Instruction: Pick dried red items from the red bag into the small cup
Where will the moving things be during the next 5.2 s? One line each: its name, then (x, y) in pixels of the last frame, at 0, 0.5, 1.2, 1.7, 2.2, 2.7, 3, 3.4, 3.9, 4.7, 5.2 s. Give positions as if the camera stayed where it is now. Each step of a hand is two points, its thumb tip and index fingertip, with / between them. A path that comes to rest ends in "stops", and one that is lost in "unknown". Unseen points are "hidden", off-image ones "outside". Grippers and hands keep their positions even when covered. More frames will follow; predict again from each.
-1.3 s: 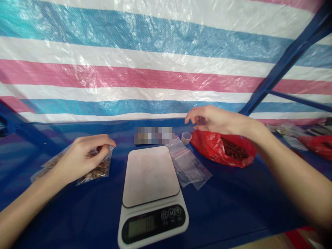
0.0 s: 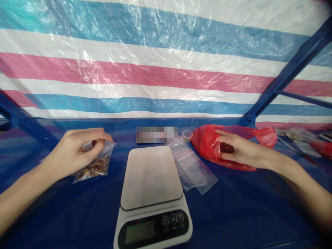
small clear plastic cup: (187, 136) (187, 136) (187, 136) (187, 136) (187, 136) (187, 136) (187, 136) (188, 137) (198, 130) (187, 136) (188, 137)
pinch of dried red items: hidden hidden (230, 130) (195, 121) (190, 128) (188, 133) (187, 138) hidden hidden (187, 136) (188, 138)
left hand: (105, 139)/(112, 145) (103, 138)/(111, 143) (105, 138)/(112, 144) (104, 138)/(111, 143) (105, 139)/(113, 144) (105, 138)/(112, 144) (106, 138)/(113, 144) (106, 139)/(112, 144) (106, 139)/(113, 144) (109, 143)/(116, 147) (110, 146)/(117, 149)

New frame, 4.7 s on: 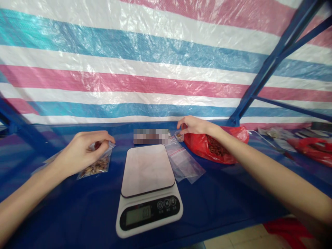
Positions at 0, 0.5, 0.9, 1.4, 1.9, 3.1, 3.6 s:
small clear plastic cup: (179, 136) (180, 136) (179, 136) (185, 151) (186, 154) stops
pinch of dried red items: (179, 137) (180, 138) (182, 144) (184, 152) stops
right hand: (181, 133)/(178, 131) (178, 128)/(178, 128) (178, 140)/(173, 134) (183, 160)/(177, 152) (212, 136)/(212, 137) (206, 137)/(202, 137) (205, 129)/(204, 130)

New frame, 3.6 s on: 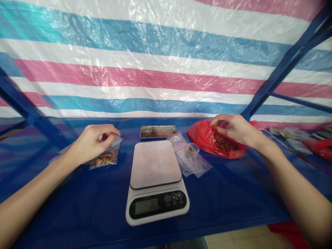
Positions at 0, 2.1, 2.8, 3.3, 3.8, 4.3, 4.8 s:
pinch of dried red items: hidden hidden (192, 139) (190, 146) stops
right hand: (213, 127)/(213, 128) (221, 131)/(217, 133) (193, 141)/(192, 142) (191, 147)/(191, 146) stops

